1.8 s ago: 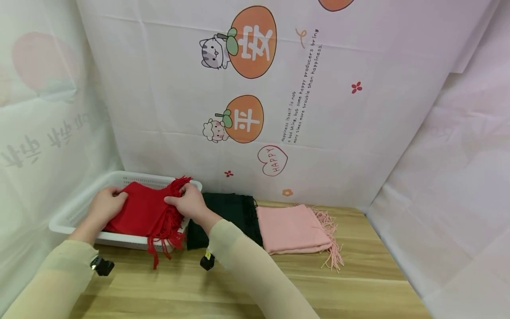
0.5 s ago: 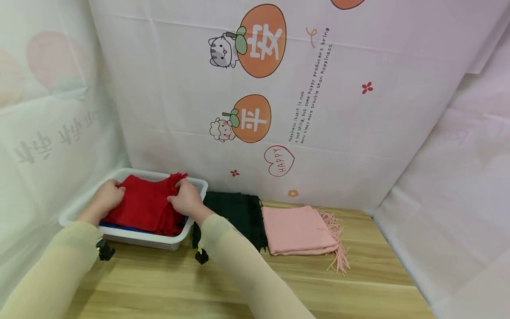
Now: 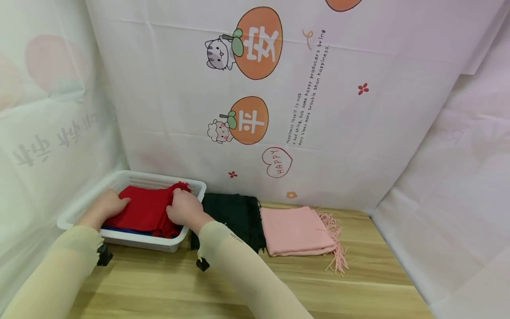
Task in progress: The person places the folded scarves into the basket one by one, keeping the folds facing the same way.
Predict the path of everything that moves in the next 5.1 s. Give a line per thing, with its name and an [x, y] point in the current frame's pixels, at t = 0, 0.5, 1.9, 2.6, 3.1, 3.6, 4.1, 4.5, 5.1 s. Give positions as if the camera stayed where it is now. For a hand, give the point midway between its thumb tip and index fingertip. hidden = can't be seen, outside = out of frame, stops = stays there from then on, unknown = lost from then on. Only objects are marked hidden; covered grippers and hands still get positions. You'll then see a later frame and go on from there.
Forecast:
left hand: [129, 203] [131, 208] [210, 210] [249, 222] [267, 228] [276, 234] [276, 246] stops
right hand: [176, 202] [179, 204] [259, 208] [288, 209] [302, 215] [308, 218] [311, 221] [310, 225] [310, 228]

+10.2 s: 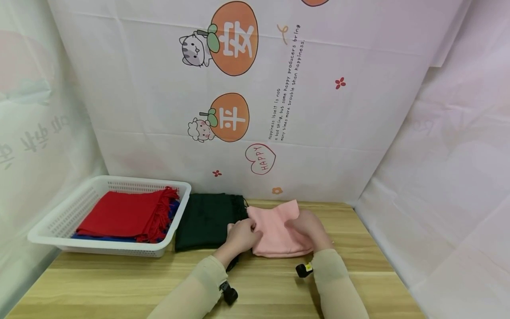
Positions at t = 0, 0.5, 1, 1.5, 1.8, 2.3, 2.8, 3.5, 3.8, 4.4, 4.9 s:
pink fringed scarf: [277, 231] [275, 230] [271, 230] [268, 230] [267, 230] [267, 230] [267, 230] [265, 230] [265, 229] [262, 230] [259, 230]
left hand: [261, 232] [262, 231] [257, 230] [253, 229] [252, 229] [252, 229] [252, 230] [251, 229] [251, 228] [247, 227] [244, 225]
right hand: [296, 220] [294, 220] [289, 218] [285, 218] [284, 217] [282, 217] [282, 217] [280, 217] [279, 216] [275, 218] [272, 218]

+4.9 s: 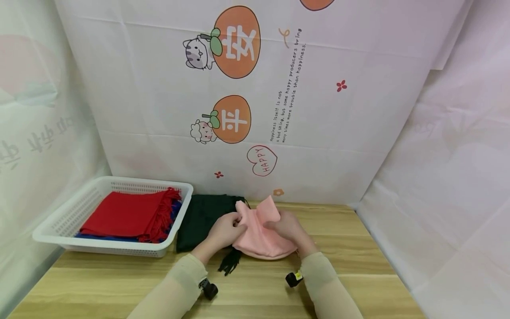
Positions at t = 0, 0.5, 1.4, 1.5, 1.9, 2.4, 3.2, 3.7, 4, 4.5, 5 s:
pink fringed scarf: [260, 231] [256, 231] [250, 229] [248, 229] [244, 227] [238, 225] [222, 223] [215, 223] [209, 222] [199, 223] [193, 222]
left hand: [245, 226] [242, 225] [235, 220] [234, 220] [229, 216] [222, 210] [205, 207] [196, 206] [189, 205] [181, 204] [175, 201]
right hand: [273, 219] [268, 221] [262, 220] [261, 220] [257, 217] [252, 217] [241, 215] [234, 215] [228, 215] [219, 215] [214, 215]

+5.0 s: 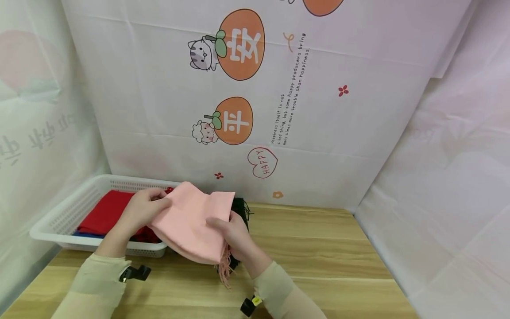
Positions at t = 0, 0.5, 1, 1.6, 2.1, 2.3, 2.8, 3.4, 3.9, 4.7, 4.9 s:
pink fringed scarf: [193, 222] [190, 223] [188, 223] [187, 223] [184, 225] [184, 225] [183, 225] stops
right hand: [214, 215] [211, 215] [210, 216] [209, 217] [207, 219] [206, 219] [206, 221] [206, 221] [206, 221] stops

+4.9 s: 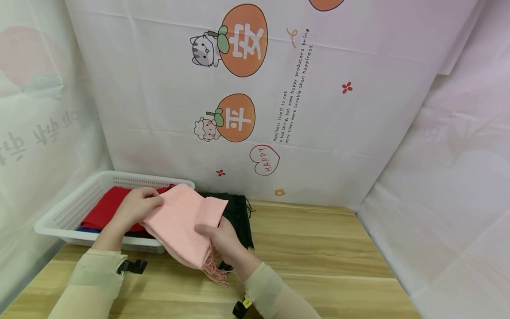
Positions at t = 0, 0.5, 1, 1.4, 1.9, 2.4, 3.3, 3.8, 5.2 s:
pink fringed scarf: [182, 224] [182, 224] [181, 223] [179, 222] [178, 222] [177, 221] [165, 220] [156, 218] [143, 214]
left hand: [167, 201] [166, 202] [164, 202] [163, 203] [161, 203] [159, 205] [145, 203] [138, 200] [124, 200]
right hand: [204, 221] [204, 220] [202, 218] [201, 218] [199, 216] [198, 216] [189, 213] [184, 210] [173, 202]

